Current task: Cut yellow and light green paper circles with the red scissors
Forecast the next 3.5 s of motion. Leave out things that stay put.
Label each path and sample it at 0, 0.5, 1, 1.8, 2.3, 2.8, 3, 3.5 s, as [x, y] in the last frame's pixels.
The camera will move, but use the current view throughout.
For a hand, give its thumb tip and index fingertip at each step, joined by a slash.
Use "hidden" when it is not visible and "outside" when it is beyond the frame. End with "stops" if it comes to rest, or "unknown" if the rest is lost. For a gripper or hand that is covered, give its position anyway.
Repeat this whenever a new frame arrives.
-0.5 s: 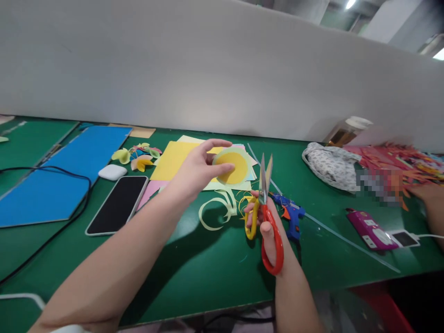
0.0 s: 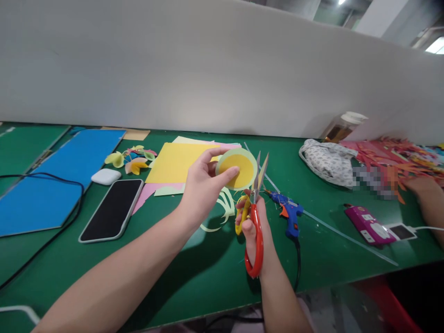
yellow and light green paper circles: [237, 169] [239, 170] [238, 171] [237, 170] [235, 169] [230, 166] [228, 166] [222, 167]
left hand: [240, 167]/[231, 152] [243, 169]/[232, 155] [242, 169]/[233, 155] [242, 168]/[234, 154] [239, 168]/[231, 149] [234, 166]/[226, 141] [233, 166]/[225, 139] [228, 166]/[223, 137]
right hand: [243, 220]/[244, 192] [247, 220]/[245, 193] [247, 219]/[244, 194] [248, 216]/[244, 197] [251, 220]/[243, 199] [249, 224]/[241, 202] [248, 225]/[241, 203] [246, 231]/[239, 207]

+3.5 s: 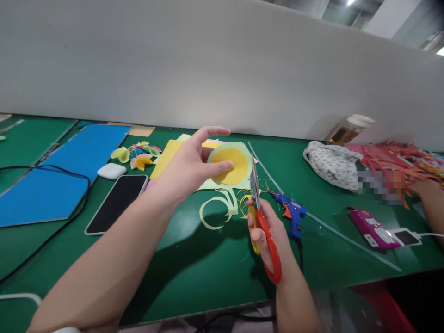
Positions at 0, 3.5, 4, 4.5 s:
red scissors with one yellow handle: [258, 212] [266, 224] [268, 226] [270, 228]
yellow and light green paper circles: [229, 166] [230, 188] [231, 191] [229, 195]
left hand: [236, 164]/[230, 136] [232, 187]/[242, 162] [231, 189]/[245, 166] [228, 194]/[245, 173]
right hand: [252, 230]/[244, 206] [272, 260]/[250, 216] unknown

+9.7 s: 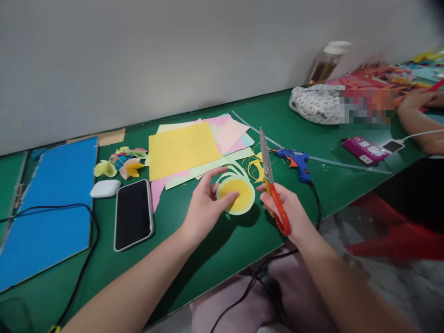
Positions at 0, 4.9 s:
red scissors with one yellow handle: [271, 187] [297, 239]
yellow and light green paper circles: [236, 195] [227, 236]
left hand: [240, 191]/[228, 172] [233, 231]/[245, 187]
right hand: [254, 195]/[257, 193] [298, 248]/[291, 257]

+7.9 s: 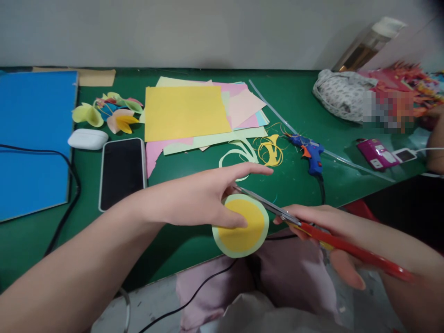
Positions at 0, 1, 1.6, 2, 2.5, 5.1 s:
yellow and light green paper circles: [240, 225] [237, 231] [235, 236] [234, 239] [232, 242] [225, 261]
left hand: [248, 221]/[273, 174] [248, 228]/[273, 182] [245, 233]/[271, 181] [243, 236]/[272, 185] [240, 239]/[272, 189] [232, 266]/[277, 215]

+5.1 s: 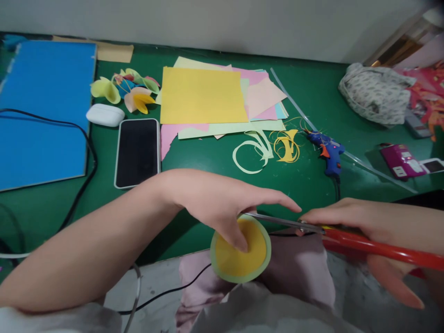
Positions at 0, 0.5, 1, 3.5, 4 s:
red scissors with one yellow handle: [328, 234] [331, 232] [333, 231] [300, 223] [312, 226]
yellow and light green paper circles: [241, 249] [237, 253] [239, 236] [274, 154] [278, 173]
left hand: [251, 255]/[297, 211] [253, 256]/[299, 215] [246, 234]/[295, 198] [290, 150]/[269, 96] [302, 166]/[284, 116]

